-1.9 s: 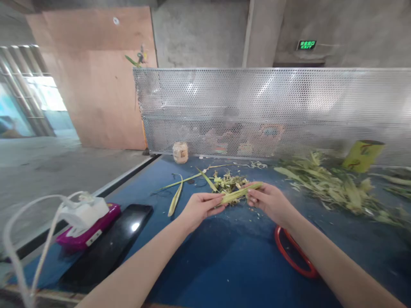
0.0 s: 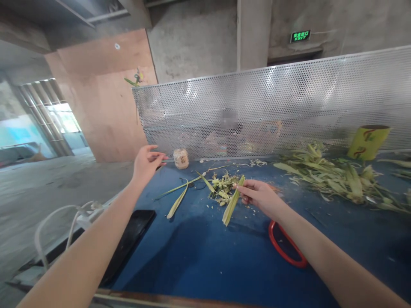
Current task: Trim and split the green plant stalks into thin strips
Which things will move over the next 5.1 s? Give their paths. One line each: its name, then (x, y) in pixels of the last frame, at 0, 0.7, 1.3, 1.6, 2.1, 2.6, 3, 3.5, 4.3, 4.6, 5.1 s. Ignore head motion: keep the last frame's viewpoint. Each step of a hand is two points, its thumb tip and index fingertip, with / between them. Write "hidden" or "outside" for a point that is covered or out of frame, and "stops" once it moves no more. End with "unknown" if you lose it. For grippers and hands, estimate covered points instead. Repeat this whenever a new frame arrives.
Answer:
pale green bundle of leaf strips: (233, 201) (233, 201) (233, 201) (234, 201) (234, 200) (234, 200) (234, 202) (236, 207) (235, 214) (235, 216) (237, 207)
left hand: (168, 159)/(163, 151) (162, 178)/(164, 173) (173, 186)/(175, 180) (172, 180)/(176, 175) unknown
right hand: (236, 187)/(238, 191) (236, 188)/(235, 192) (235, 188)/(235, 192) (236, 188)/(236, 192) (236, 187)/(235, 190) (236, 187)/(236, 191) (236, 189)/(234, 190) (238, 188)/(238, 190) (234, 193)/(234, 195) (232, 196)/(231, 195) (236, 190)/(233, 185)

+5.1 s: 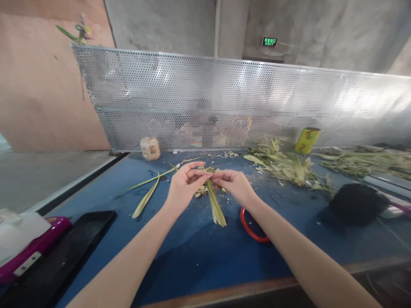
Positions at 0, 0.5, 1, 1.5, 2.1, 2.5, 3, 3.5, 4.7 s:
pale green bundle of leaf strips: (214, 199) (207, 201) (206, 200) (212, 206) (204, 209) (203, 206) (209, 206) (212, 206) (211, 197)
left hand: (208, 176)/(203, 164) (206, 175)/(202, 164) (205, 174)/(200, 164) (212, 177)/(209, 165) (210, 178)/(208, 165) (207, 176)/(205, 164) (208, 176)/(205, 162) (207, 175)/(202, 160) (201, 171)/(195, 157)
right hand: (213, 182)/(210, 177) (215, 184)/(209, 185) (216, 177)/(213, 177) (210, 182)/(206, 184) (209, 186)/(208, 187) (213, 179)/(213, 182) (204, 193)/(203, 192) (208, 190)/(206, 190) (209, 186)/(209, 183)

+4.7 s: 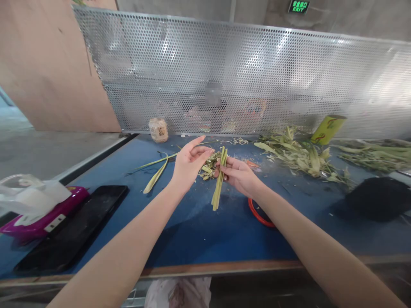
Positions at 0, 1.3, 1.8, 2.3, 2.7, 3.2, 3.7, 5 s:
pale green bundle of leaf strips: (220, 179) (218, 188) stops
left hand: (211, 152)/(205, 137) (156, 162)/(161, 154) (142, 166)/(142, 147) (142, 163)/(143, 145) (143, 167)/(142, 143) (140, 168)/(141, 143) (142, 163)/(140, 145) (156, 129)/(157, 123)
right hand: (218, 167)/(219, 165) (214, 174)/(207, 169) (215, 175)/(208, 170) (214, 176)/(208, 171) stops

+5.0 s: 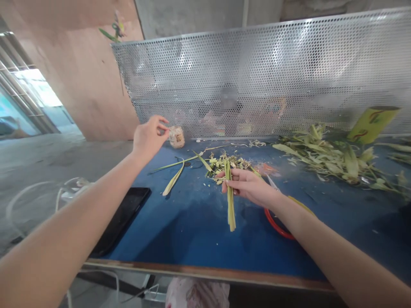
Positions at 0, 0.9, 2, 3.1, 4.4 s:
pale green bundle of leaf strips: (230, 194) (227, 192) (226, 189) (221, 196) (220, 191)
left hand: (172, 137)/(172, 132) (225, 162)/(229, 147) (232, 172)/(235, 163) (218, 163)/(220, 155) (222, 164)/(218, 149)
right hand: (224, 182)/(217, 178) (228, 174)/(230, 177) (227, 180)/(229, 183) (231, 172)/(228, 165) (231, 169)/(229, 168)

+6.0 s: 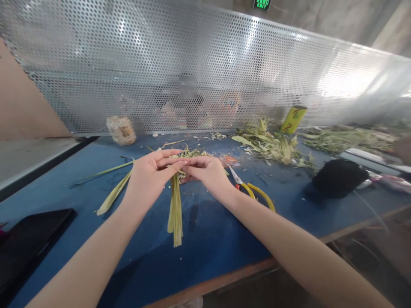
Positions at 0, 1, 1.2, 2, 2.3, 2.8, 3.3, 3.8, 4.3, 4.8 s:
pale green bundle of leaf strips: (175, 205) (188, 201) (187, 201) (189, 200) (190, 202) (195, 202) (194, 204) (195, 203) (196, 205) (198, 203)
left hand: (187, 161)/(182, 152) (186, 167)/(175, 146) (187, 168)/(175, 146) (186, 168)/(175, 144) (186, 168)/(175, 144) (186, 168)/(182, 149) (185, 168)/(186, 154) (185, 169)/(183, 149) stops
right hand: (177, 168)/(181, 165) (192, 163)/(193, 162) (193, 162)/(194, 161) (187, 169)/(187, 172) (191, 167)/(190, 171) (192, 163)/(194, 166) (188, 169)/(192, 171) (189, 173)/(192, 179) (189, 172)/(192, 179) (194, 161)/(198, 172)

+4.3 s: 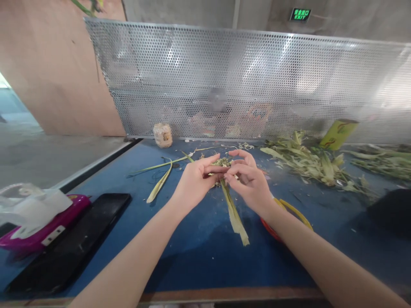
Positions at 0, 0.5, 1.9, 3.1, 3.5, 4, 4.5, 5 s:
pale green bundle of leaf strips: (231, 208) (233, 207) (229, 204) (237, 206) (243, 209) (246, 210) (246, 216) (246, 216)
left hand: (225, 174)/(221, 154) (226, 173)/(219, 155) (221, 174)/(213, 147) (227, 174)/(220, 152) (227, 173)/(218, 152) (228, 173)/(217, 150) (228, 175)/(216, 148) (228, 172)/(219, 152)
right hand: (227, 177)/(229, 183) (232, 168)/(234, 178) (227, 175)/(225, 181) (231, 171)/(230, 167) (234, 169)/(232, 160) (232, 172)/(232, 159) (231, 175)/(227, 159) (232, 182)/(227, 164)

